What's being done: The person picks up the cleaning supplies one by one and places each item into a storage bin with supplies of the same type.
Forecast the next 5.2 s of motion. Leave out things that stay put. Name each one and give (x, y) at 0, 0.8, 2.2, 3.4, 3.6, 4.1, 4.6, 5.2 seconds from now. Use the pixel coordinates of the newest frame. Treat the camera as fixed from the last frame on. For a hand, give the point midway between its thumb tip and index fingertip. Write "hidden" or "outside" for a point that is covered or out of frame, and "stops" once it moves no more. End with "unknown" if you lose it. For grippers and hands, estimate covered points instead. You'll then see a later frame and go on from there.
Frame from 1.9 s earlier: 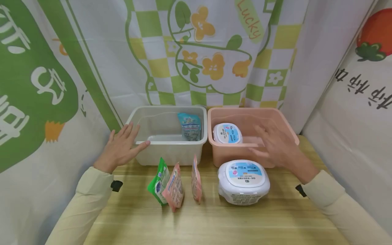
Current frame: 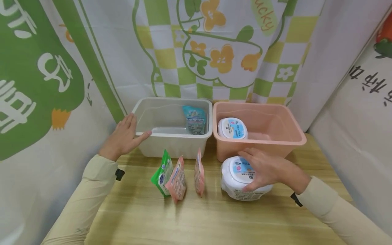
white plastic tub with blue label: (246, 178) (246, 178) (246, 179) (253, 178) (256, 177) (264, 170) (272, 158) (278, 134)
right hand: (234, 169) (235, 171) (234, 171) (241, 169) (243, 168) (249, 161) (256, 148) (263, 128)

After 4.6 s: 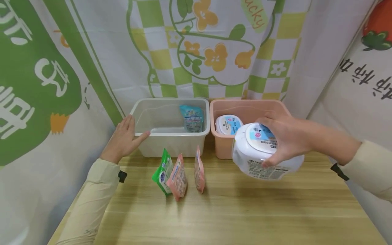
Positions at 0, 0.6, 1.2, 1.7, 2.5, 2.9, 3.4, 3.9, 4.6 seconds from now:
white plastic tub with blue label: (267, 151) (272, 128) (270, 110) (271, 103) (266, 112) (262, 117) (260, 121) (258, 124) (257, 126)
right hand: (252, 143) (258, 123) (258, 103) (257, 95) (255, 104) (252, 110) (250, 116) (250, 121) (247, 125)

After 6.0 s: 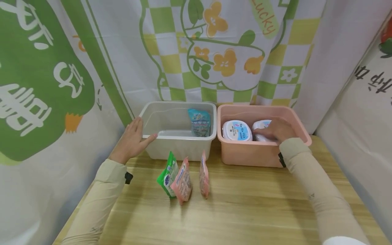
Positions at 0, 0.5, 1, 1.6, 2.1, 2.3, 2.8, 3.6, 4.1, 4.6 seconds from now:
right hand: (256, 134) (262, 128) (260, 125) (276, 128) stops

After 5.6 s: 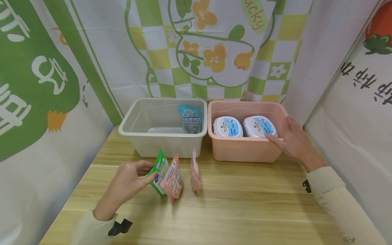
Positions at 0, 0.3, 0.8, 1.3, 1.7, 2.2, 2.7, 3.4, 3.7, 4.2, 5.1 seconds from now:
green refill pouch: (159, 173) (159, 173) (159, 172) (159, 172) (159, 171) (159, 170) (158, 168) (157, 165) (156, 164) (155, 162) (150, 155)
left hand: (152, 170) (154, 172) (155, 172) (155, 171) (155, 170) (155, 168) (153, 165) (151, 163) (150, 162) (148, 159) (142, 151)

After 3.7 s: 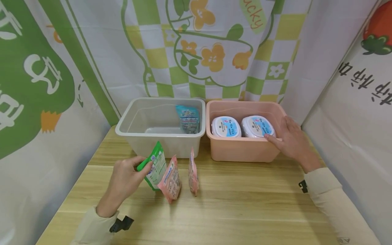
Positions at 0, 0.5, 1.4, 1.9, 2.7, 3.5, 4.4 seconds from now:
green refill pouch: (154, 165) (152, 163) (147, 156) (143, 149) (137, 130) (131, 114) (131, 104)
left hand: (147, 163) (145, 160) (139, 152) (136, 143) (129, 122) (121, 103) (121, 93)

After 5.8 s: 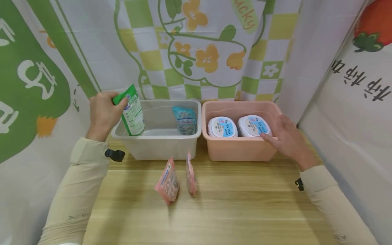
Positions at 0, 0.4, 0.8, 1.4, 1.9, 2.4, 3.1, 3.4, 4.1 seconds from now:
green refill pouch: (132, 111) (134, 113) (136, 117) (138, 120) (139, 121) (140, 121) (141, 123) (141, 123) (142, 126)
left hand: (122, 102) (124, 105) (127, 109) (130, 114) (132, 115) (133, 115) (134, 117) (134, 118) (135, 123)

